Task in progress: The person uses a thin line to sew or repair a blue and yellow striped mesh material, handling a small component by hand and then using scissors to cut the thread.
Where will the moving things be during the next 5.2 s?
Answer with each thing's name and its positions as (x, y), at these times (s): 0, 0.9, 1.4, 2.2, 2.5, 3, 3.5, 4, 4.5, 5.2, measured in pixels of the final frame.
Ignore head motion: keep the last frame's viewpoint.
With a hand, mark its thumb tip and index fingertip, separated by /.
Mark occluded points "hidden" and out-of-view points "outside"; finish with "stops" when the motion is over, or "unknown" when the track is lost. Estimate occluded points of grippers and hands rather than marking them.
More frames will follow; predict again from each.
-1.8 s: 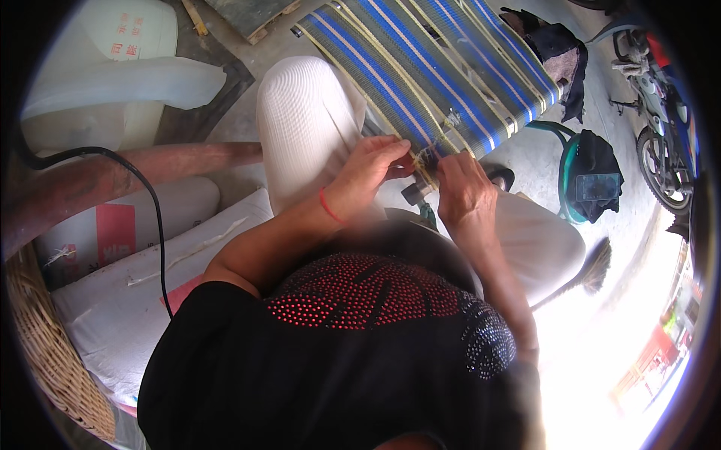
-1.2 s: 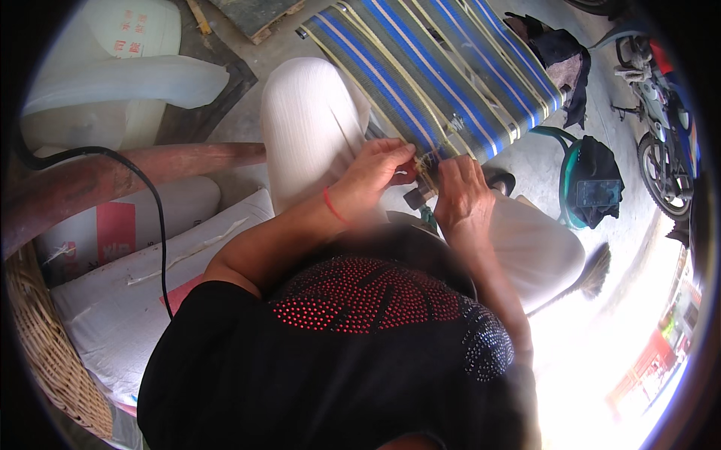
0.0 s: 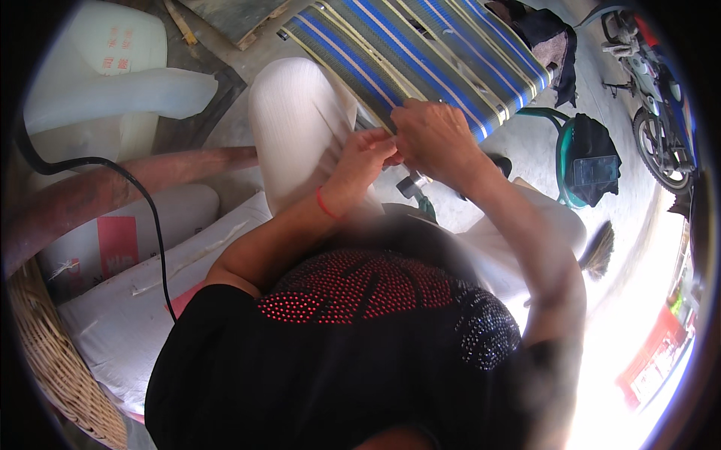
white thread: (419, 133) (419, 80) (409, 70) (426, 62) (428, 62) (427, 62) (430, 66) (430, 66) (426, 67) (426, 70)
metal sewing needle: hidden hidden hidden (391, 100) (410, 120) (420, 113) (429, 144) (429, 145) (447, 141) (428, 155)
left hand: (397, 139)/(404, 143) (384, 128)/(385, 128) (401, 138)/(408, 144) (398, 142)/(409, 144) (402, 149)/(413, 146) (402, 147)/(412, 144) (407, 152)/(415, 151) stops

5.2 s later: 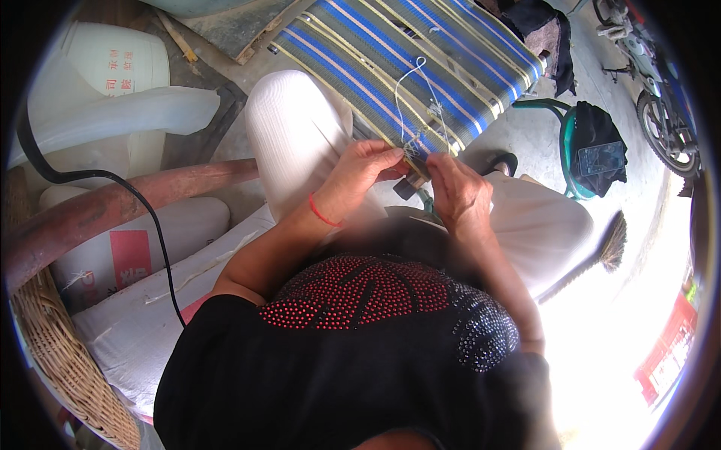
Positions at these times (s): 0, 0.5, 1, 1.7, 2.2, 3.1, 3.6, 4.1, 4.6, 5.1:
white thread: (415, 71) (414, 71) (416, 70) (415, 71) (415, 70) (533, 178) (431, 155) (421, 157) stops
metal sewing needle: (424, 155) (422, 155) hidden hidden hidden hidden (439, 163) (427, 160) (427, 163) (425, 156)
right hand: (435, 168)/(436, 163) (435, 169)/(436, 163) (434, 160)/(433, 154) (406, 127)/(413, 128) (400, 115)/(402, 118) (686, 261)/(685, 253) (457, 176)/(452, 169) (445, 173)/(442, 164) (444, 174)/(441, 167) (440, 166)/(439, 163)

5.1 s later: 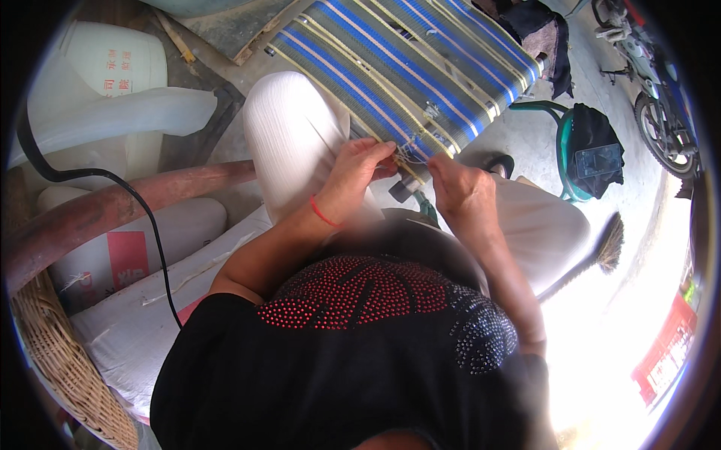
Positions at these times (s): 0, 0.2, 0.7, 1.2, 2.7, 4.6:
white thread: (412, 157) (410, 153) (412, 148) (416, 147) (412, 151) (402, 88)
metal sewing needle: (421, 159) hidden hidden hidden (357, 68) (423, 155)
left hand: (392, 142)/(398, 150) (390, 143)/(397, 150) (396, 142)/(402, 150) (401, 142)/(405, 151) (394, 141)/(405, 150) (404, 145)/(413, 147)
right hand: (436, 169)/(435, 166) (431, 167)/(432, 163) (434, 169)/(428, 159) (430, 163)/(432, 160) (355, 65)/(356, 71) (443, 172)/(439, 160)

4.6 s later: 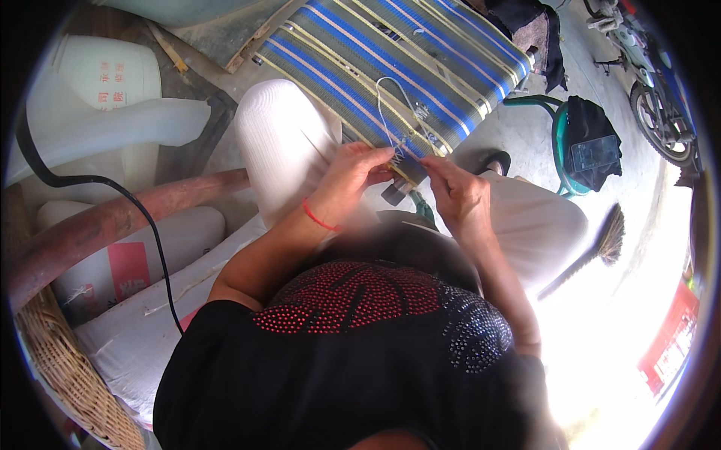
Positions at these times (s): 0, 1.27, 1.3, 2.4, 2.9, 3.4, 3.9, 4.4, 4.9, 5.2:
white thread: (389, 90) (385, 88) (386, 88) (387, 87) (388, 86) (386, 85) (384, 85) (392, 99) (404, 106) (436, 174)
right hand: (433, 172)/(430, 160) (425, 168)/(427, 165) (424, 168)/(426, 164) (433, 171)/(422, 159) (423, 162)/(422, 155) (420, 156)/(423, 151) (396, 120)/(398, 120) (438, 142)/(438, 134) (436, 146)/(434, 142) (489, 172)/(485, 162)

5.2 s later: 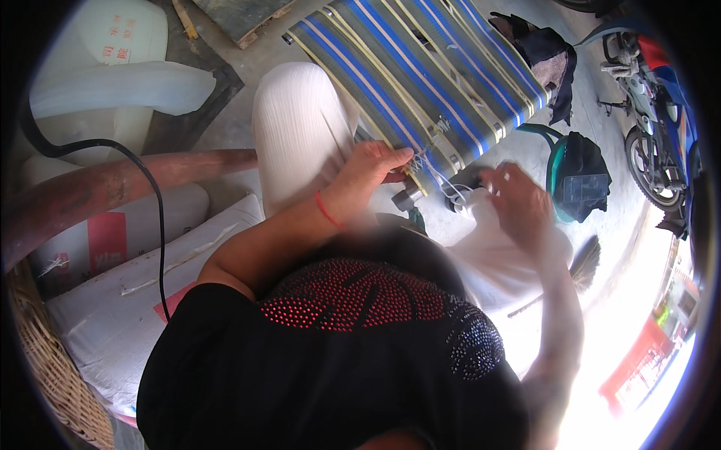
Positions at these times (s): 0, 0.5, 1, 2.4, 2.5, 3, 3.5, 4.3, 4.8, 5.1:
white thread: (446, 187) (428, 176) (428, 169) (399, 73) (388, 90) (387, 91) stops
metal sewing needle: hidden hidden (372, 70) (443, 151) (447, 157) (433, 171) (431, 168) (432, 170) (442, 174) (440, 175)
left hand: (414, 149)/(422, 158) (404, 152)/(406, 159) (410, 149)/(415, 158) (421, 159)/(426, 158) (419, 156)/(423, 153) (413, 154)/(417, 151) (415, 152)/(422, 149) (411, 155)/(418, 152) (414, 154)/(421, 150) (419, 155)/(424, 152)
right hand: (496, 193)/(494, 183) (415, 140)/(418, 136) (362, 73)/(359, 80) (465, 141)/(465, 139) (458, 170)/(455, 166) (448, 184)/(448, 177) (450, 184)/(447, 175) (447, 184)/(445, 182) (455, 187)/(457, 189) (455, 184)/(455, 182)

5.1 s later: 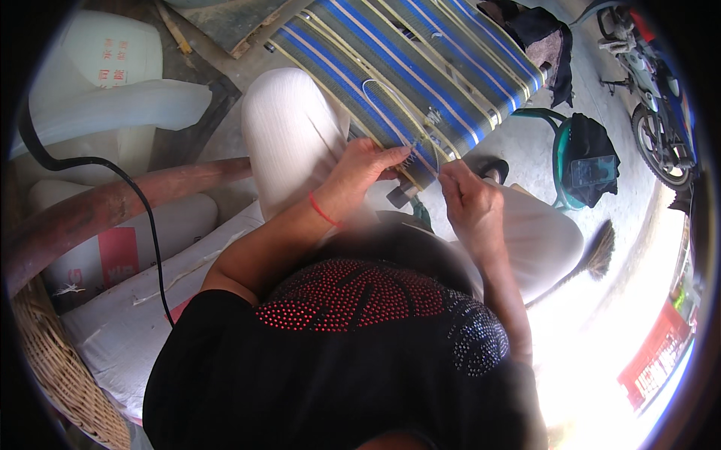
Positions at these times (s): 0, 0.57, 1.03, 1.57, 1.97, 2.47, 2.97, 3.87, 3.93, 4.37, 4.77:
white thread: (374, 92) (470, 181) (415, 169) (412, 167) (412, 161) (414, 154) stops
metal sewing needle: (435, 169) (581, 149) (436, 167) (423, 162) (424, 159) hidden hidden hidden hidden hidden hidden
right hand: (451, 177)/(451, 174) (574, 167)/(565, 161) (454, 174)/(454, 166) (438, 176)/(437, 167) (440, 171)/(437, 165) (436, 168)/(437, 163) (436, 166)/(432, 158) (435, 165)/(442, 162) (432, 161)/(439, 158) (412, 131)/(416, 130) (387, 87)/(393, 92)

